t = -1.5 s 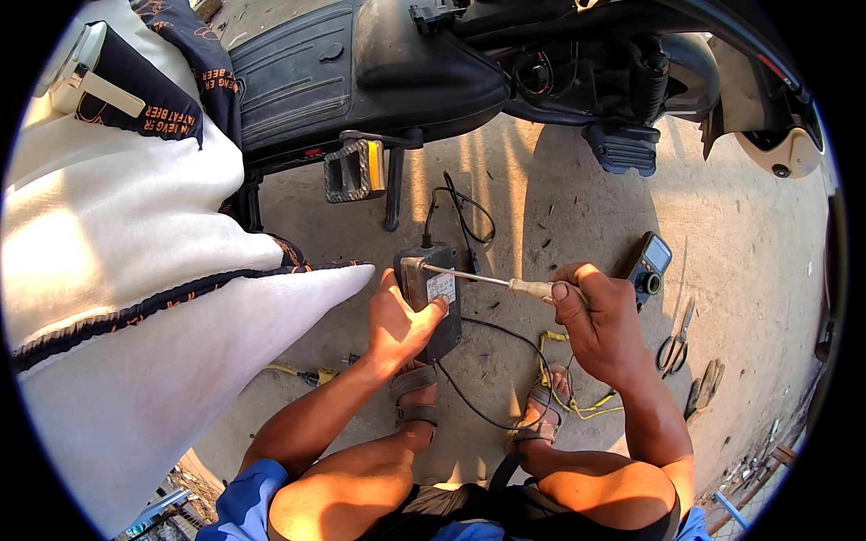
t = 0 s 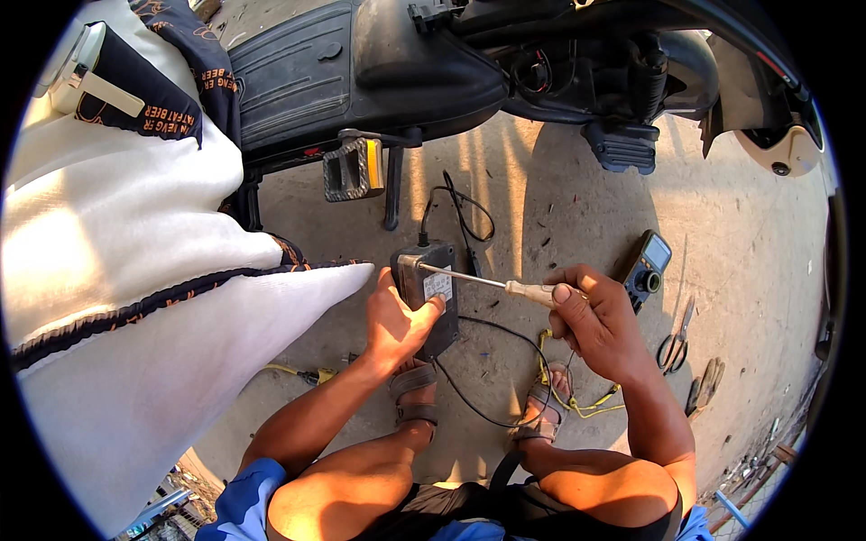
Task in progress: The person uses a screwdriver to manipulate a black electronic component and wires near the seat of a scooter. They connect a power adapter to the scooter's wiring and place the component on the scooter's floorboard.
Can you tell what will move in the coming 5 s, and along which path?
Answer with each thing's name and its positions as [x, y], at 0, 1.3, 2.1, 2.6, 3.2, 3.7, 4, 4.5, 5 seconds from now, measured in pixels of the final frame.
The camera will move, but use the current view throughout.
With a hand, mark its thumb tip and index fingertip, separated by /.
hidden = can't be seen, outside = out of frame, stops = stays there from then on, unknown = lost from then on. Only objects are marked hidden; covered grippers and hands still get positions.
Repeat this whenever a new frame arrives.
black power adapter with cords: [426, 299] [425, 299] [426, 300] [422, 284] stops
cream-handled screwdriver: [514, 287] [509, 284] [511, 286] [533, 335] [508, 347] [507, 346] [507, 346] [500, 347] [498, 342]
left hand: [437, 296]/[413, 281] [435, 296]/[413, 280] [439, 298]/[415, 283] [430, 277]/[424, 259] stops
right hand: [551, 306]/[553, 291] [545, 305]/[551, 281] [550, 295]/[551, 295] [575, 340]/[579, 329] [544, 354]/[548, 340] [542, 355]/[547, 341] [541, 357]/[548, 341] [530, 368]/[533, 327] [520, 363]/[528, 309]

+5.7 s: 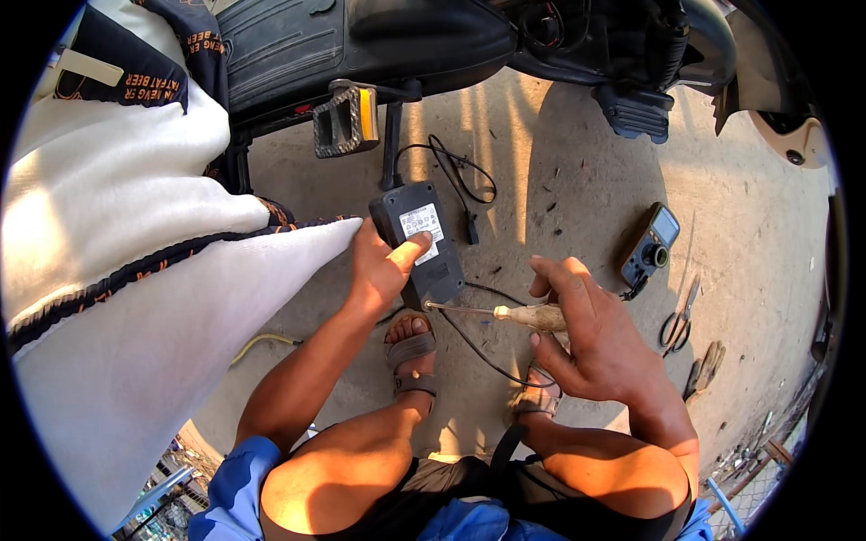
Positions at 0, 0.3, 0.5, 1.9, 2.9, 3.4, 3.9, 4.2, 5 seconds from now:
right hand: [528, 332]/[540, 267] [529, 342]/[536, 274] [537, 340]/[539, 275] [529, 334]/[538, 263] [528, 330]/[535, 266] [530, 322]/[536, 271] [533, 327]/[540, 284] [531, 324]/[541, 295] [531, 322]/[545, 307]

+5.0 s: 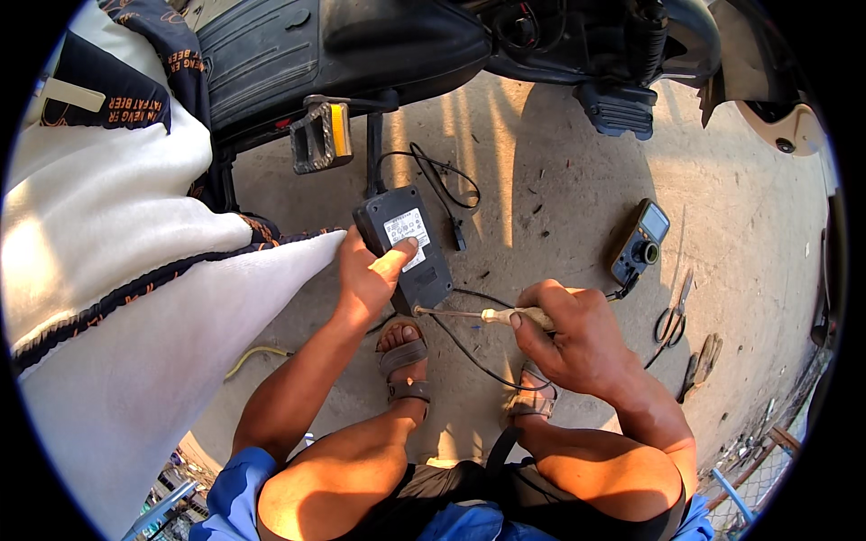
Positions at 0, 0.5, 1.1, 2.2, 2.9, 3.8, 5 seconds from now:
black power adapter with cords: [405, 249] [403, 251] [400, 252] [395, 258] [372, 237] [395, 267] [384, 284]
cream-handled screwdriver: [490, 315] [495, 314] [614, 345] [659, 241] hidden hidden hidden
multimeter with yellow leads: [640, 241] [640, 241] [640, 241] [661, 266] outside [587, 493] hidden
left hand: [412, 243]/[402, 225] [410, 244]/[399, 223] [399, 248]/[387, 227] [393, 248]/[379, 226] [373, 223]/[368, 204] [400, 260]/[390, 235] [393, 280]/[376, 244]
right hand: [516, 328]/[530, 313] [527, 317]/[538, 306] [620, 374]/[609, 354] [630, 272]/[655, 269] outside [576, 488]/[575, 495] [652, 319]/[665, 317]

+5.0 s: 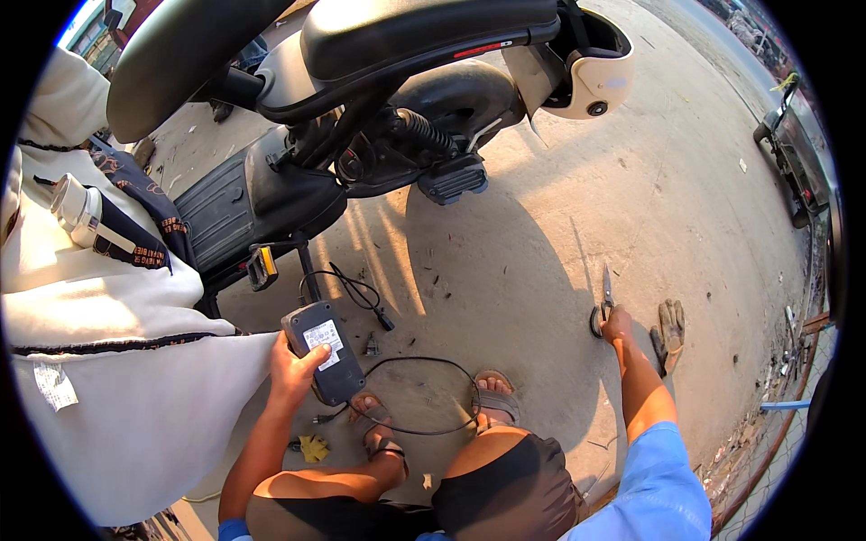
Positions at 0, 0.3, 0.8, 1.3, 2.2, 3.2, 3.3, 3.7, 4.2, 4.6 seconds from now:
black power adapter with cords: [323, 353] [328, 357] [321, 370] [306, 378] [246, 368] [138, 378] [134, 373] [133, 319] [185, 373] [245, 379]
black-handled scissors: [606, 302] [613, 346] hidden hidden hidden hidden hidden hidden hidden hidden
left hand: [326, 348]/[313, 329] [330, 354]/[317, 330] [330, 367]/[310, 335] [317, 378]/[288, 324] [250, 373]/[219, 322] [75, 369]/[60, 299] [63, 369]/[55, 291] [121, 337]/[108, 293] [182, 377]/[158, 339] [250, 374]/[217, 341]
right hand: [600, 324]/[614, 315] [607, 364]/[624, 353] [582, 458]/[592, 455] [519, 354]/[507, 340] [449, 387]/[442, 371] [480, 329]/[485, 331] [476, 328]/[484, 331] [441, 379]/[444, 350] [445, 430]/[439, 403] [449, 451]/[439, 434]

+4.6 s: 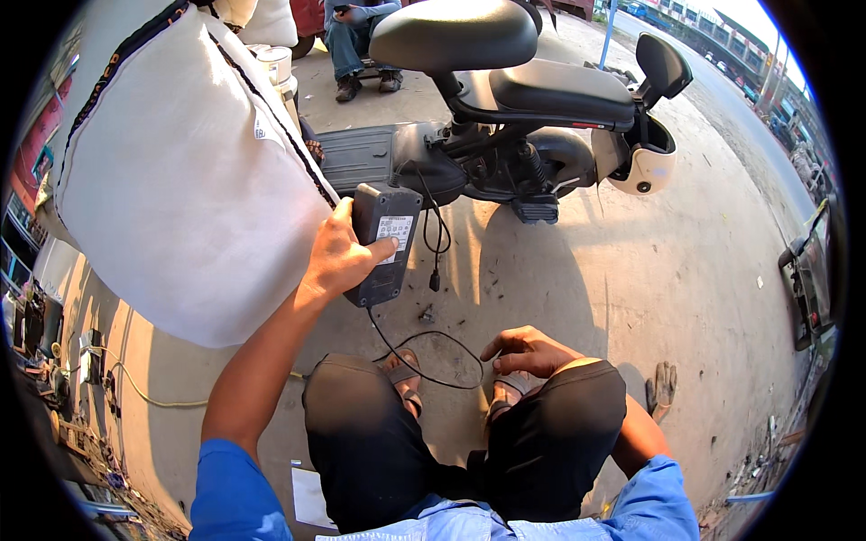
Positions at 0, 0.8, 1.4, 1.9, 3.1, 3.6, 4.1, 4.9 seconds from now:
black power adapter with cords: [383, 245] [399, 282] [374, 301] [375, 300] [380, 283] stops
left hand: [392, 241]/[374, 212] [399, 298]/[384, 278] [380, 303]/[365, 289] [381, 300]/[360, 288] [459, 242]/[457, 230] [456, 186]/[453, 184] [411, 144]/[411, 148] [426, 130]/[430, 134]
right hand: [499, 367]/[488, 360] [484, 341]/[483, 338] [464, 328]/[465, 327] [464, 330]/[469, 325] [464, 234]/[464, 246] [463, 180]/[458, 190] [450, 189]/[448, 189] [437, 161]/[435, 154]

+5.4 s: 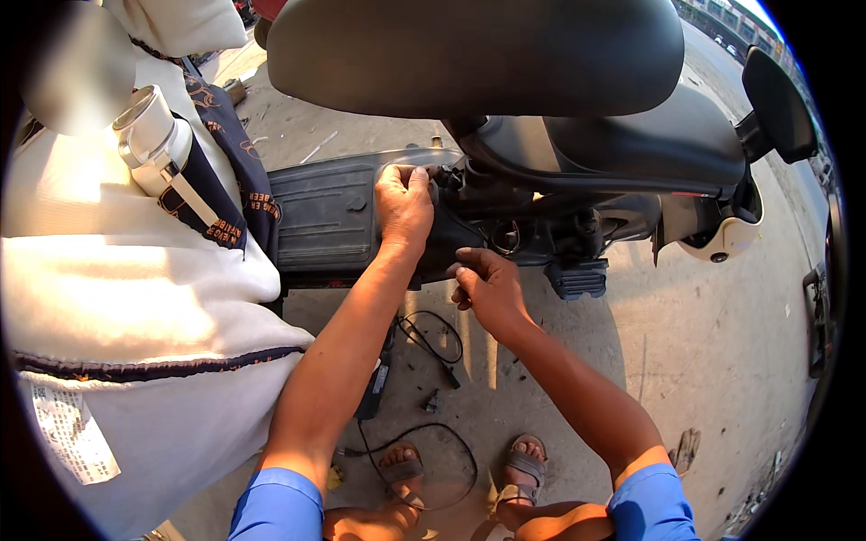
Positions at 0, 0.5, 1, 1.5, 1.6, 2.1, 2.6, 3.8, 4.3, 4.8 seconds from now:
left hand: [422, 166]/[426, 171] [400, 186]/[398, 174] [433, 196]/[428, 176] [440, 186]/[434, 176] [443, 184]/[436, 178] [443, 185]/[436, 177] [446, 189]/[442, 176] [444, 192]/[448, 169] [432, 179]/[422, 161] [420, 195]/[433, 182]
right hand: [461, 270]/[458, 257] [493, 305]/[487, 298] [497, 313]/[490, 307] [498, 318]/[492, 311] [499, 318]/[492, 313] [502, 323]/[493, 317] [503, 324]/[494, 320] [496, 333]/[489, 328] [492, 343]/[485, 338] [491, 354]/[484, 350]

